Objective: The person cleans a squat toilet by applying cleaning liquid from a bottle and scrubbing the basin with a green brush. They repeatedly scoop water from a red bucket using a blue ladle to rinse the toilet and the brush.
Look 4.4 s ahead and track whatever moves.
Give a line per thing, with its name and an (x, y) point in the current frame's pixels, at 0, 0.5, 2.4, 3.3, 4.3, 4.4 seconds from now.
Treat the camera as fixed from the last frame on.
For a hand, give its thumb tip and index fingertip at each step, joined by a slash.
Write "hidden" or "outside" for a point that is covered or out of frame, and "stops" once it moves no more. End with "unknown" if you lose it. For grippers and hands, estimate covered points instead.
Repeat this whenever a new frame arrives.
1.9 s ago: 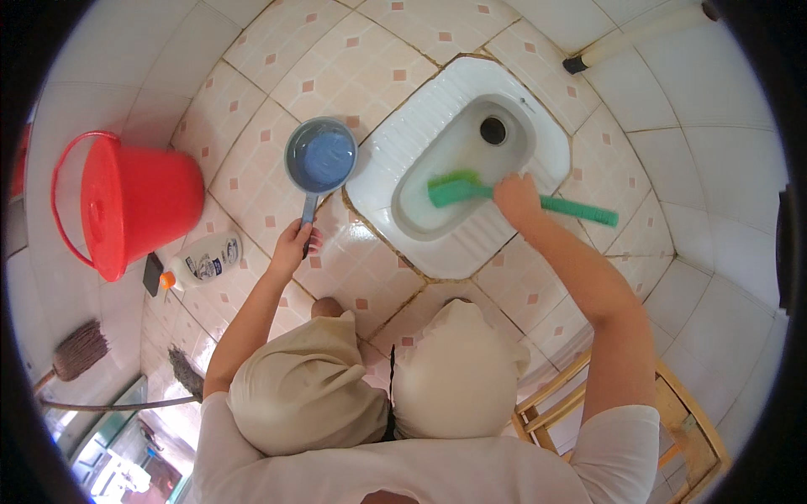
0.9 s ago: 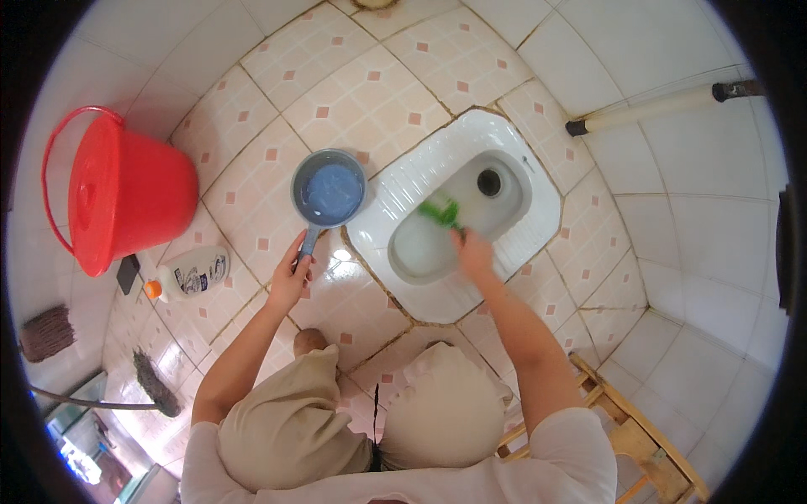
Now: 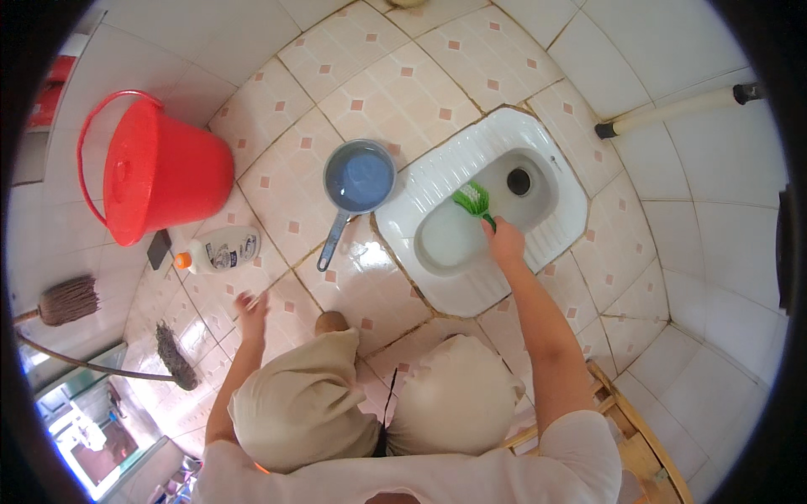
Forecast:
green toilet brush: (489, 220) (530, 228) (472, 229) (493, 221) (491, 285) (490, 282)
blue water ladle: (356, 189) (356, 189) (356, 189) (354, 190) (383, 216) (385, 214)
white cleaner bottle with orange cap: (221, 251) (221, 253) (283, 288) (277, 242) stops
left hand: (262, 296)/(242, 289) (233, 261)/(221, 252) (275, 294)/(270, 282) (313, 243)/(328, 252) (354, 256)/(349, 262) (355, 254)/(350, 261)
right hand: (477, 226)/(486, 232) (491, 248)/(494, 246) (466, 228)/(470, 223) (453, 253)/(459, 248) (452, 267)/(459, 268) (449, 266)/(455, 267)

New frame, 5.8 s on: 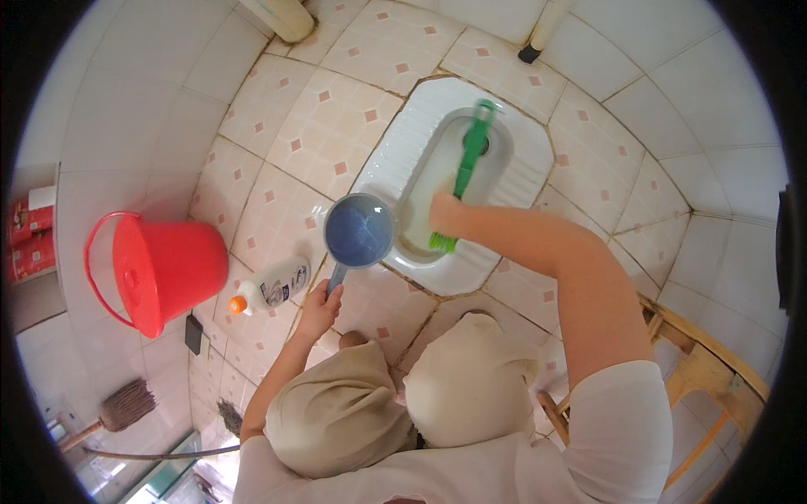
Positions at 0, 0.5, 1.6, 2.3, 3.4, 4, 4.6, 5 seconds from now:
green toilet brush: (462, 183) (476, 234) (450, 161) (444, 209) (494, 204) (463, 162) (485, 228) (483, 126)
blue water ladle: (356, 242) (355, 242) (357, 239) (356, 233) (365, 202) (360, 206) (375, 228) (368, 236)
left hand: (341, 287)/(338, 294) (340, 290)/(338, 296) (345, 285)/(344, 295) (340, 282)/(334, 284) (350, 249)/(350, 258) (351, 254)/(350, 261) (357, 277)/(352, 284) (350, 285)/(341, 285)
right hand: (450, 224)/(450, 221) (435, 221)/(439, 218) (460, 195)/(458, 193) (436, 211)/(443, 212) (446, 191)/(451, 189) (456, 156)/(462, 158) (439, 243)/(441, 237) (485, 162)/(484, 161)

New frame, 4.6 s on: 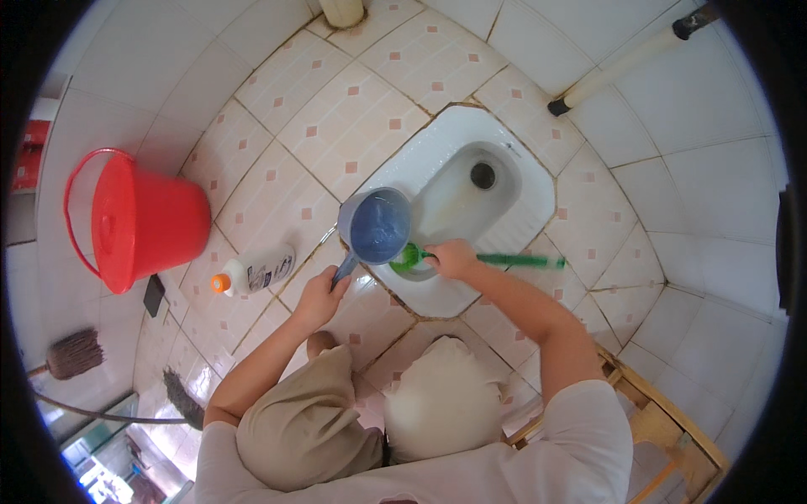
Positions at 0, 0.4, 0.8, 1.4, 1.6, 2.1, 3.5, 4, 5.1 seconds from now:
green toilet brush: (477, 258) (498, 162) (441, 185) (422, 254) (425, 246) (424, 248) (470, 268) (447, 287) (493, 195)
blue water ladle: (373, 234) (361, 237) (354, 238) (381, 246) (390, 242) (390, 219) (404, 206) (409, 222) (358, 198)
left hand: (347, 279)/(340, 284) (339, 285)/(329, 284) (341, 293)/(332, 291) (352, 289)/(341, 290) (350, 284)/(339, 284) (351, 269)/(338, 272) (360, 266)/(353, 267) (360, 279)/(356, 272) (332, 244)/(338, 243)
right hand: (430, 262)/(432, 257) (490, 196)/(489, 194) (458, 220)/(455, 220) (421, 260)/(427, 257) (420, 246)/(423, 251) (423, 254)/(428, 251) (458, 240)/(461, 241) (441, 273)/(442, 254) (494, 207)/(495, 204)

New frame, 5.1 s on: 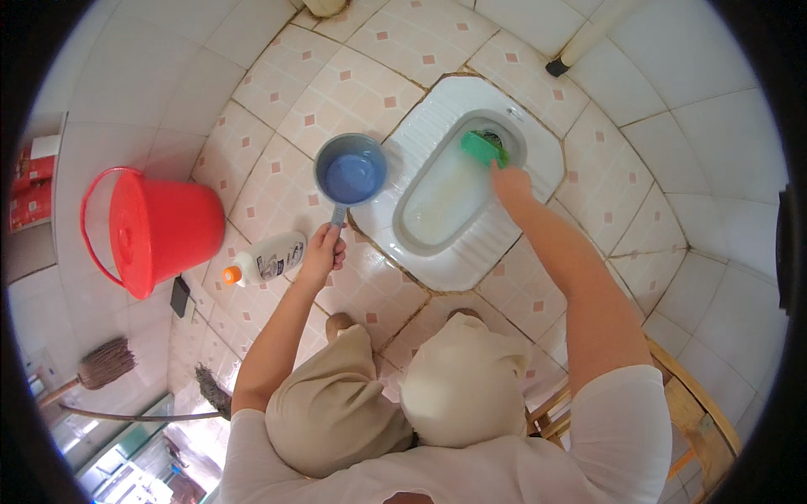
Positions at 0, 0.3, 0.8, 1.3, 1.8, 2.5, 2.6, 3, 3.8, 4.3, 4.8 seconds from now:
green toilet brush: (498, 164) (485, 201) (492, 213) (527, 229) (552, 255) (557, 267) stops
blue water ladle: (348, 180) (332, 166) (326, 168) stops
white cleaner bottle with orange cap: (267, 260) (267, 260) (267, 260) (265, 262) (297, 259) (405, 257) (405, 260) (417, 268) (421, 287) (418, 305) (417, 311)
left hand: (336, 228)/(343, 227) (330, 205)/(345, 206) (316, 307)/(303, 297) (282, 264)/(268, 256) (315, 265)/(303, 236) (395, 265)/(382, 247) (397, 270)/(384, 251) (406, 284)/(395, 267) (424, 292)/(428, 278) (423, 303)/(424, 297) (420, 312)/(426, 305)
right hand: (500, 176)/(501, 173) (493, 206)/(492, 200) (462, 199)/(471, 198) (510, 225)/(519, 217) (556, 258)/(573, 249) (457, 223)/(464, 202) (460, 228)/(460, 204) (472, 241)/(465, 221) (438, 284)/(443, 271) (435, 294)/(439, 290) (432, 301)/(439, 298)

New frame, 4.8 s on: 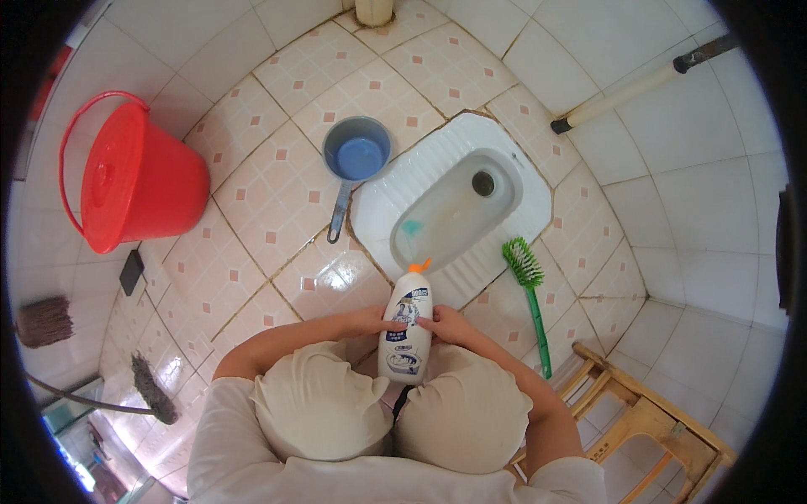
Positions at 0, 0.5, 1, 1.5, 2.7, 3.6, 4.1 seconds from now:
green toilet brush: (532, 302) (532, 302) (532, 302) (532, 302) (532, 302) (490, 259) (469, 231)
white cleaner bottle with orange cap: (405, 326) (408, 333) (405, 331) (406, 310) (321, 118) (247, 174) (247, 174)
left hand: (407, 328)/(409, 323) (408, 332)/(411, 329) (405, 332)/(409, 327) (406, 314)/(407, 305) (323, 155)/(303, 143) (284, 225)/(277, 225) (346, 212)/(346, 210)
right hand: (417, 320)/(421, 319) (420, 327)/(420, 323) (415, 325)/(417, 322) (424, 297)/(435, 279) (510, 188)/(532, 156) (491, 272)/(494, 260) (463, 223)/(468, 219)

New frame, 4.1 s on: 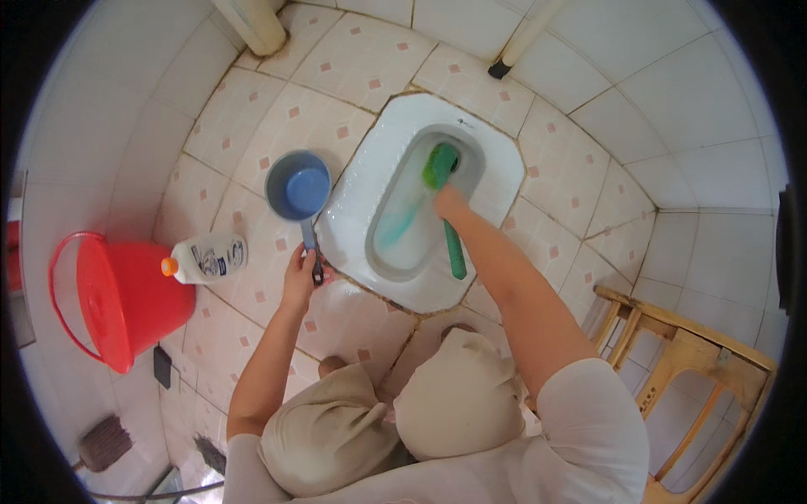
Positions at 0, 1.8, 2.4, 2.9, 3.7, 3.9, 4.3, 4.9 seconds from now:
green toilet brush: (448, 212) (453, 158) (417, 248) (365, 318) outside outside (265, 479) (276, 402)
blue water ladle: (300, 198) (310, 229) (205, 461) outside outside outside outside outside
left hand: (312, 250)/(314, 246) (307, 293)/(304, 285) (254, 484)/(250, 474) outside outside outside outside outside
right hand: (437, 208)/(442, 200) (441, 171)/(450, 173) (424, 241)/(430, 232) (381, 281)/(375, 261) (291, 486)/(281, 485) (288, 481)/(277, 480) (269, 444)/(258, 438) (298, 358)/(281, 342)

